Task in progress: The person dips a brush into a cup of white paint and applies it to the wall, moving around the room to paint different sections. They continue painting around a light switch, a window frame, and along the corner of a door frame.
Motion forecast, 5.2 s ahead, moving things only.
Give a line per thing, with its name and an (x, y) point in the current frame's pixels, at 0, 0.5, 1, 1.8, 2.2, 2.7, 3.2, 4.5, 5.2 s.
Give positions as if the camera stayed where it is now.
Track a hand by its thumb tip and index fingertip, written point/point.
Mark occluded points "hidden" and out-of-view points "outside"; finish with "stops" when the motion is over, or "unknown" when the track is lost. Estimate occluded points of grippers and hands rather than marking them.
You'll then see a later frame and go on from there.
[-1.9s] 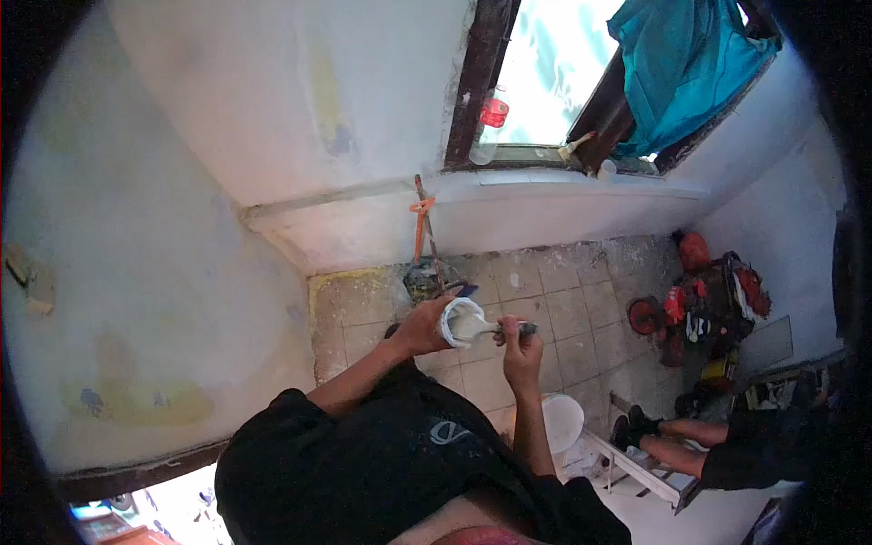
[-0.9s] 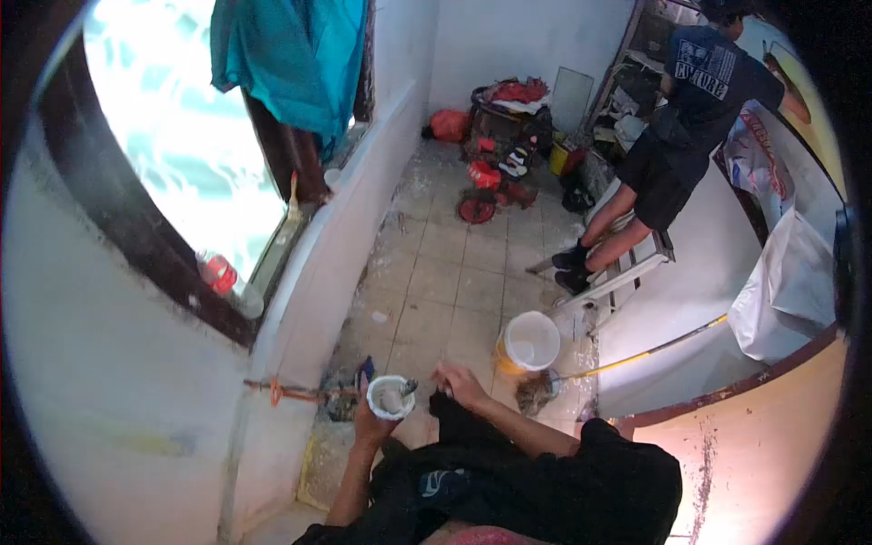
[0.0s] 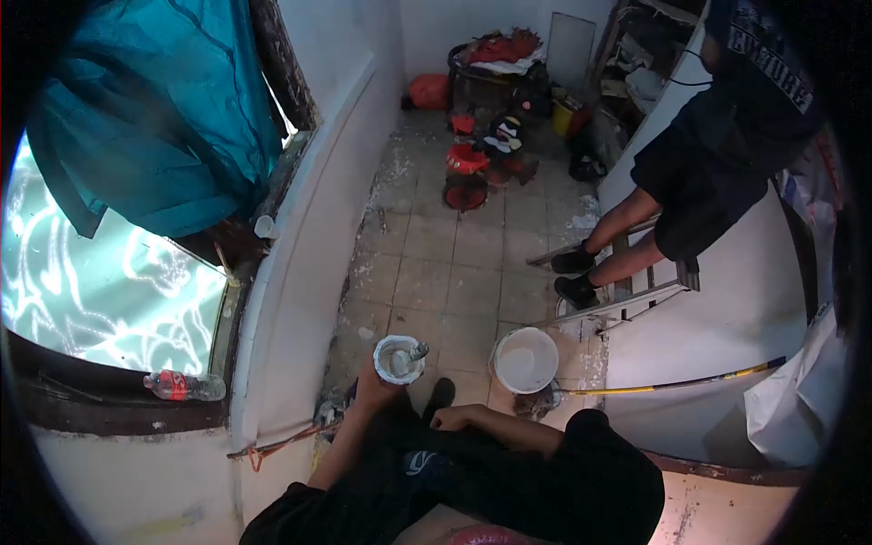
white plastic paint cup: (399, 360) (392, 372) (365, 485) outside outside (347, 542) (349, 534) (348, 532) (357, 524)
paint-covered paintbrush: (413, 356) (407, 366) (369, 473) outside outside outside (338, 534) (333, 529) (335, 537)
left hand: (419, 370)/(400, 341) (403, 382)/(381, 356) (382, 490)/(344, 480) outside outside (352, 541)/outside (351, 530)/(346, 542) (351, 528)/(344, 538) (360, 518)/(352, 529)
right hand: (435, 431)/(434, 432) (443, 424)/(445, 424) (410, 426)/(418, 422) outside outside outside (333, 534)/(333, 534) (328, 529)/(327, 527) (331, 533)/(331, 533)

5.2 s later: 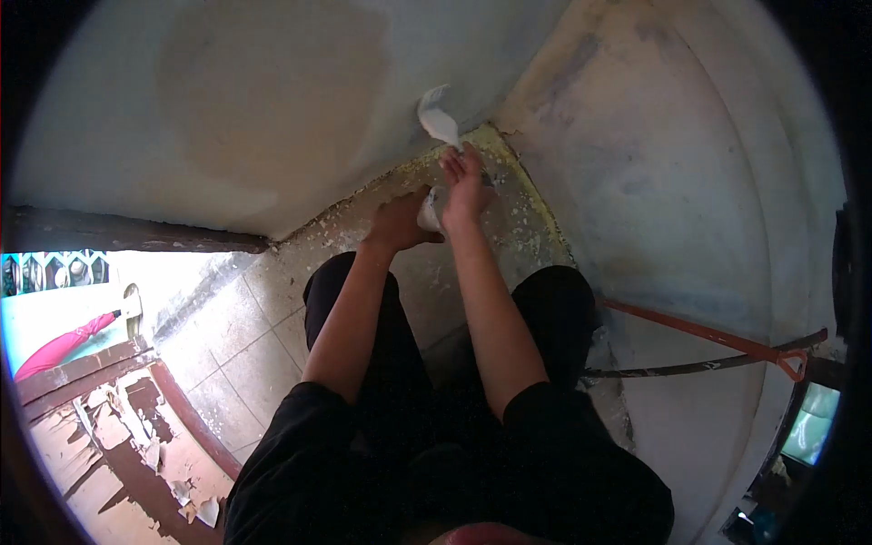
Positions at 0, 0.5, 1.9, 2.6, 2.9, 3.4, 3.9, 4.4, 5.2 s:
white plastic paint cup: (431, 211) (432, 209) (384, 170) (412, 176) (417, 177) (424, 179) (446, 181) (428, 169) (424, 170)
paint-covered paintbrush: (451, 138) (477, 124) (434, 154) (601, 60) (565, 112) (522, 144) (467, 171) (444, 153) (437, 159)
left hand: (440, 236)/(426, 184) (434, 235)/(421, 185) (405, 183)/(367, 155) (428, 195)/(396, 157) (434, 198)/(403, 155) (436, 199)/(412, 157) (458, 202)/(434, 160) (451, 186)/(416, 151) (448, 192)/(425, 151)
right hand: (474, 147)/(466, 142) (493, 124)/(485, 119) (447, 150)/(446, 148) (604, 63)/(608, 53) (564, 119)/(567, 109) (556, 136)/(546, 134) (457, 155)/(463, 158) (534, 134)/(511, 131) (796, 449)/(806, 426)

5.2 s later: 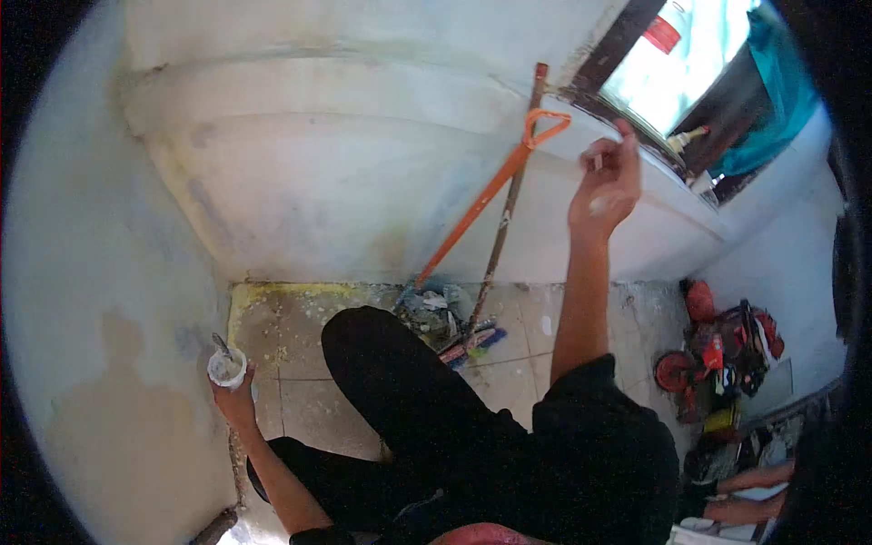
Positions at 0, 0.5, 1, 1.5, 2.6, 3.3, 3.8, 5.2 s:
white plastic paint cup: (228, 368) (243, 356) (238, 360) (244, 358) (242, 360) (241, 365) (239, 367) (228, 370)
paint-covered paintbrush: (225, 353) (242, 340) (239, 345) (245, 344) (245, 346) (243, 345) (241, 348) (223, 356)
left hand: (251, 363)/(215, 356) (267, 356)/(232, 342) (264, 361)/(228, 348) (267, 359)/(235, 348) (265, 361)/(228, 352) (260, 369)/(221, 362) (258, 373)/(222, 366) (238, 371)/(209, 363)
right hand: (631, 140)/(617, 118) (612, 84)/(634, 82) (638, 144)/(617, 129) (392, 159)/(355, 144) (271, 235)/(255, 205) (253, 267)/(243, 231) (251, 260)/(240, 238) (216, 345)/(223, 342)

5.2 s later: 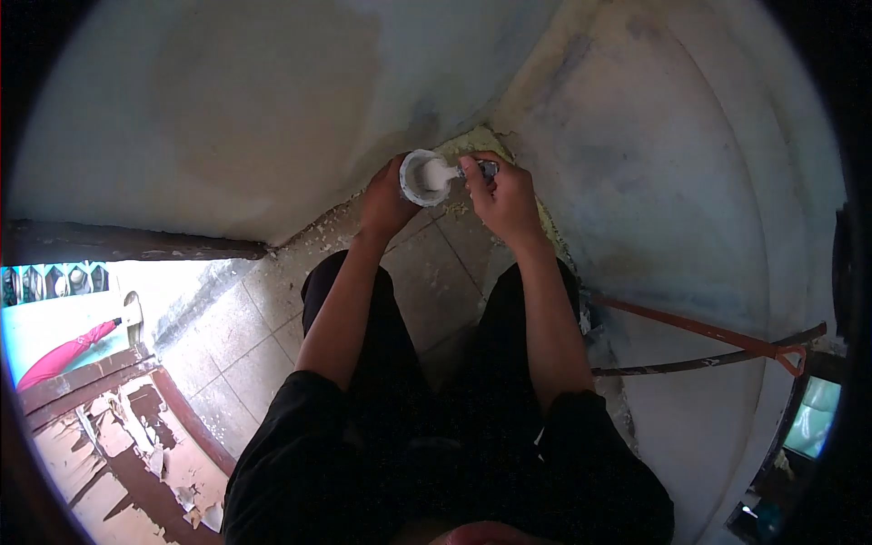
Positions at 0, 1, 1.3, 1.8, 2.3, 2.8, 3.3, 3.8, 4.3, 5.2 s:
white plastic paint cup: (424, 178) (427, 180) (425, 180) (423, 178) (419, 179) (434, 187) (434, 188) (433, 187) (442, 189) (444, 192)
paint-covered paintbrush: (454, 172) (461, 166) (465, 162) (485, 169) (547, 126) (566, 113) (621, 53) (641, 34) hidden hidden
left hand: (431, 190)/(415, 154) (442, 197)/(424, 157) (439, 196)/(420, 156) (431, 196)/(412, 159) (428, 193)/(402, 156) (442, 210)/(421, 165) (438, 210)/(418, 167) (442, 208)/(423, 165) (449, 212)/(431, 164) (451, 213)/(432, 165)
right hand: (463, 159)/(465, 162) (494, 145)/(480, 153) (501, 140)/(486, 149) (511, 145)/(506, 155) (561, 133)/(557, 129) (569, 111)/(572, 105) (626, 77)/(632, 64) (653, 54)/(661, 43) unknown

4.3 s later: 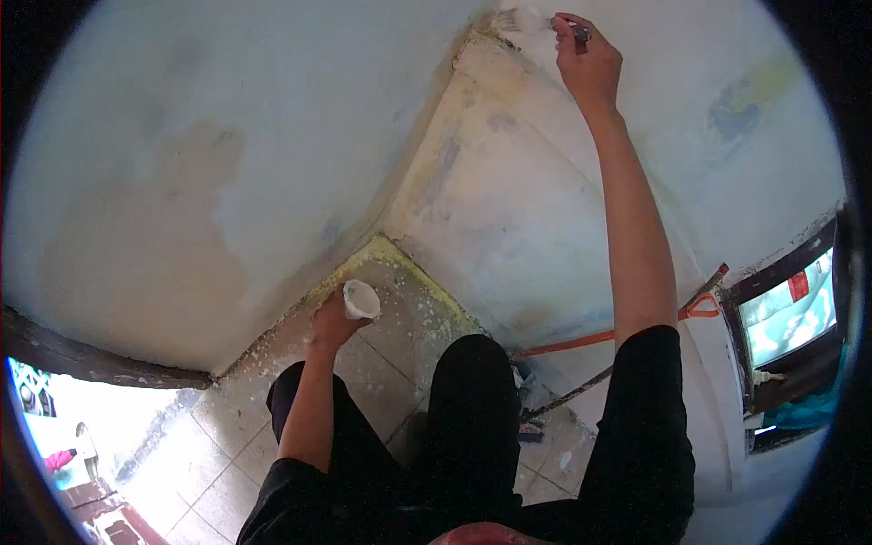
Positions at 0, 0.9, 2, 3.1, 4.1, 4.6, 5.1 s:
paint-covered paintbrush: (540, 23) outside outside (484, 120) (411, 277) (386, 289) (383, 289)
right hand: (565, 20)/(567, 18) outside outside (495, 136)/(495, 127) (440, 250)/(430, 255) (386, 288)/(384, 280) (381, 289)/(381, 284)

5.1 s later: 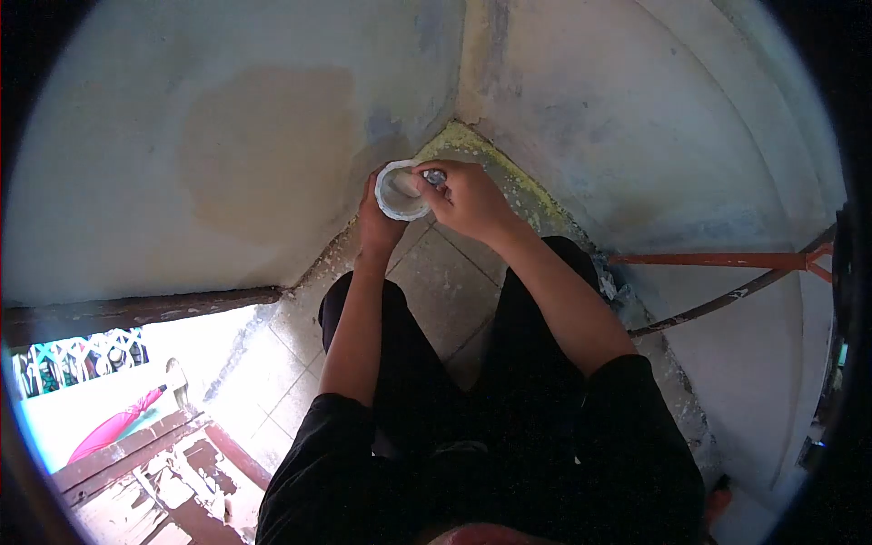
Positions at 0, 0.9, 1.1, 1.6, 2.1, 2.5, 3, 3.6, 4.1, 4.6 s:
paint-covered paintbrush: (418, 180) (439, 162) (447, 160) (493, 75) (493, 80) (498, 49) (506, 5) (507, 22) (505, 82) (506, 60)
right hand: (413, 180)/(419, 174) (450, 146)/(455, 154) (454, 144)/(460, 150) (501, 75)/(504, 66) (493, 82)/(496, 75) (505, 59)/(506, 48) (513, 20)/(507, 6) (506, 38)/(505, 25) (509, 92)/(503, 82) (517, 71)/(512, 56)

